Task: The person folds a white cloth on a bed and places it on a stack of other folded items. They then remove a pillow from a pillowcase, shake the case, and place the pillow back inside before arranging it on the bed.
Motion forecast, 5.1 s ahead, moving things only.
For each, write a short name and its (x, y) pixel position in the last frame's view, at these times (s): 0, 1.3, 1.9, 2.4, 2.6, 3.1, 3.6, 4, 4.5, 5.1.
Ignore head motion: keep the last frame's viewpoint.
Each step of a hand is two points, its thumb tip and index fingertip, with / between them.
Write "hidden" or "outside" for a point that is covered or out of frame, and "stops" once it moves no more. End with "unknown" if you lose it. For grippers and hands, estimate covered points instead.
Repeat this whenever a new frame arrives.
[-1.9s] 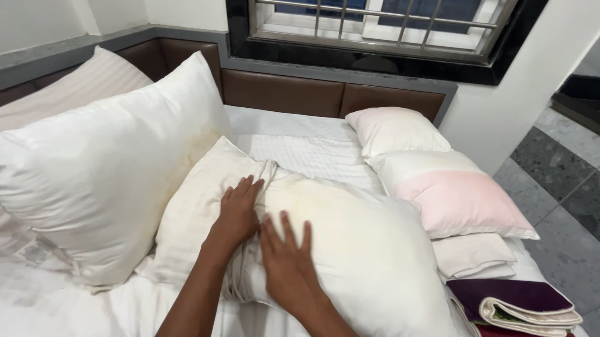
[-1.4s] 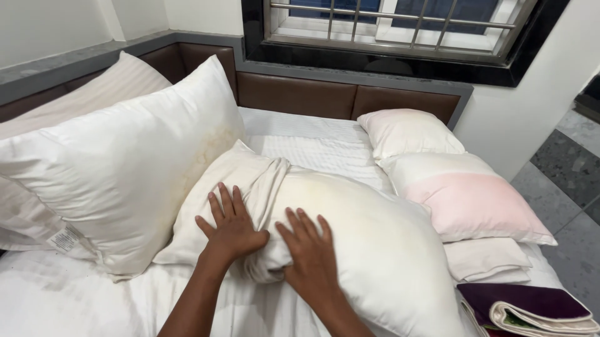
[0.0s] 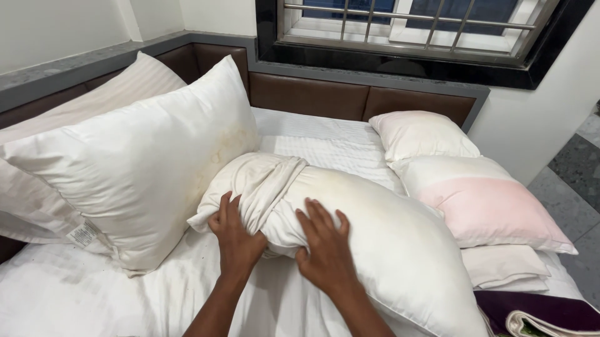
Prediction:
left hand: (255, 235)/(239, 197) (246, 229)/(200, 206) (247, 225)/(225, 211) (228, 231)/(222, 204) (236, 235)/(206, 207) (236, 219)/(226, 206) (227, 222)/(229, 196) (222, 219)/(238, 203) (214, 222)/(229, 208) (214, 216)/(219, 211)
right hand: (303, 249)/(298, 213) (294, 252)/(285, 223) (274, 246)/(269, 214) (285, 247)/(271, 231) (283, 249)/(270, 229) (257, 245)/(261, 212) (272, 243)/(261, 222) (274, 247)/(261, 227) (276, 248)/(258, 233) (261, 256)/(255, 241)

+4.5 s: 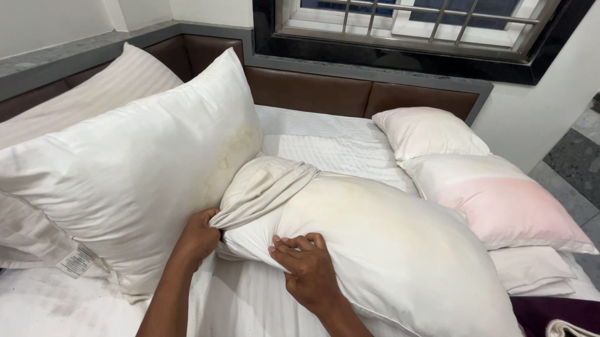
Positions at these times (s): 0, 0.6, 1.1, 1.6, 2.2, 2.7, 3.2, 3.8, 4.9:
yellowed cream pillow: (366, 251) (364, 251) (366, 249) (361, 251) (360, 255) (351, 246) (356, 243) (356, 246) (351, 245)
left hand: (218, 235)/(234, 219) (218, 228)/(222, 221) (224, 253)/(242, 239) (215, 237)/(229, 229) (223, 221)/(233, 209) (232, 224)/(236, 202) (225, 226)/(231, 205) (227, 187)/(223, 177) (250, 196)/(246, 183)
right hand: (292, 265)/(272, 249) (276, 275)/(269, 258) (250, 286)/(261, 234) (262, 275)/(258, 265) (264, 297)/(261, 286) (281, 190)/(291, 166) (290, 187)/(300, 181) (292, 202)/(307, 192) (260, 192)/(264, 166)

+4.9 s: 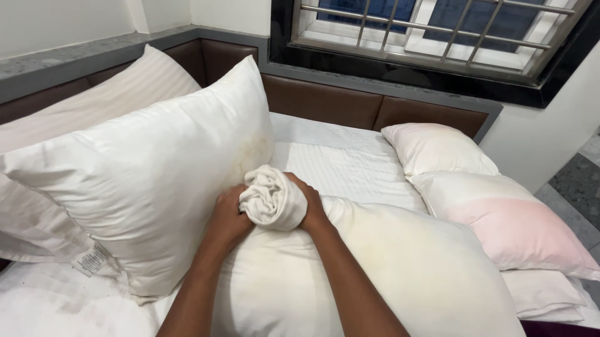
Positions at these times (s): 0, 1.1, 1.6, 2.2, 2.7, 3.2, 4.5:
yellowed cream pillow: (367, 270) (370, 288) (370, 288) (370, 288) (370, 288) (370, 288) (342, 267)
off-white pillowcase: (274, 199) (298, 207) (347, 209) (342, 237) (340, 251) (325, 296) outside
left hand: (259, 208)/(255, 194) (283, 189)/(276, 167) (247, 184)/(241, 163) (245, 213)/(245, 208) (303, 260)/(297, 227) (312, 263)/(315, 266) (244, 211)/(222, 239)
right hand: (269, 204)/(274, 178) (331, 194)/(334, 186) (437, 201)/(451, 200) (424, 227)/(429, 219) (412, 230)/(417, 211) (345, 295)/(335, 246) (449, 247)/(471, 275)

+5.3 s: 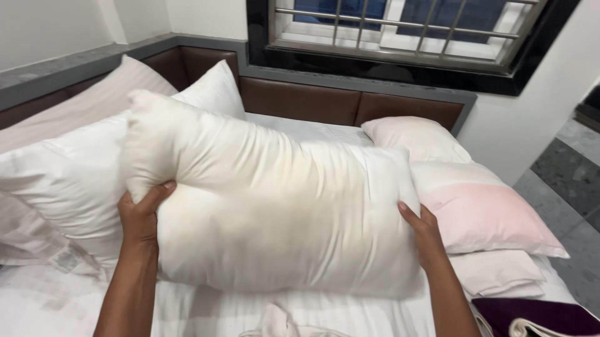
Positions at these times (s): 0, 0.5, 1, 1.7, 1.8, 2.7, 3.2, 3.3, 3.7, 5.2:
yellowed cream pillow: (277, 208) (199, 149) (188, 139) (204, 144) (197, 148) (216, 156) (220, 146) (223, 157) stops
off-white pillowcase: (283, 324) (283, 324) (283, 324) (283, 324) (283, 324) (283, 324) (283, 324) (283, 324) (294, 331) (326, 285)
left hand: (173, 186)/(172, 173) (161, 160)/(126, 152) (183, 183)/(141, 187) (204, 197)/(157, 204) (202, 194)/(161, 196) (220, 216)/(198, 223) (237, 221)/(242, 197) (250, 230)/(261, 215) (284, 312)/(273, 303) (293, 229)/(289, 232)
right hand: (400, 205)/(398, 201) (252, 159)/(268, 137) (236, 159)/(261, 150) (241, 164)/(257, 156) (240, 160)/(257, 150) (239, 191)/(261, 178) (254, 204)/(264, 184) (267, 220)/(269, 197) (293, 320)/(301, 314) (368, 249)/(372, 247)

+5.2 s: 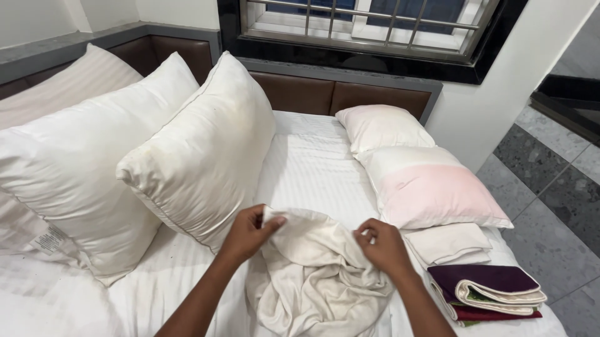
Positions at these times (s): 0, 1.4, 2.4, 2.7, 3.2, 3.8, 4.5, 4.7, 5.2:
off-white pillowcase: (317, 273) (328, 257) (332, 250) (330, 240) (310, 265) (318, 273) (324, 272) (324, 272) (320, 284)
left hand: (281, 219)/(278, 223) (308, 220)/(307, 223) (276, 248)/(266, 240) (265, 218)/(259, 223) (277, 257)/(271, 237) (242, 236)/(245, 229) (271, 225)/(284, 203) (330, 280)/(334, 273) (357, 300)/(343, 291)
right hand: (356, 236)/(360, 233) (359, 200)/(355, 195) (472, 193)/(466, 196) (475, 192)/(470, 195) (352, 276)/(355, 238) (419, 225)/(414, 229) (417, 213)/(429, 202) (388, 282)/(388, 282) (387, 302)/(397, 298)

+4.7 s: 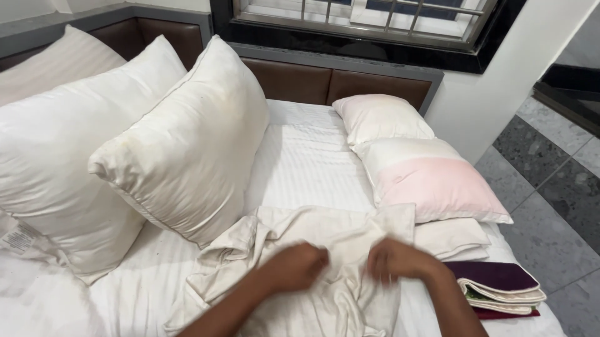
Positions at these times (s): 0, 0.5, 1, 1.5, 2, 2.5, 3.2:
off-white pillowcase: (305, 271) (304, 277) (328, 285) (319, 290) (298, 287) (301, 280) (303, 264)
left hand: (318, 271)/(323, 264) (345, 292)/(332, 282) (347, 295)/(339, 310) (249, 226)/(248, 217) (207, 214)/(212, 207) (232, 203)/(240, 197) (253, 196)/(252, 186)
right hand: (377, 273)/(378, 273) (377, 293)/(387, 289) (431, 274)/(443, 298) (373, 236)/(386, 229) (364, 240)/(387, 226) (374, 227)/(377, 211) (386, 224)/(392, 211)

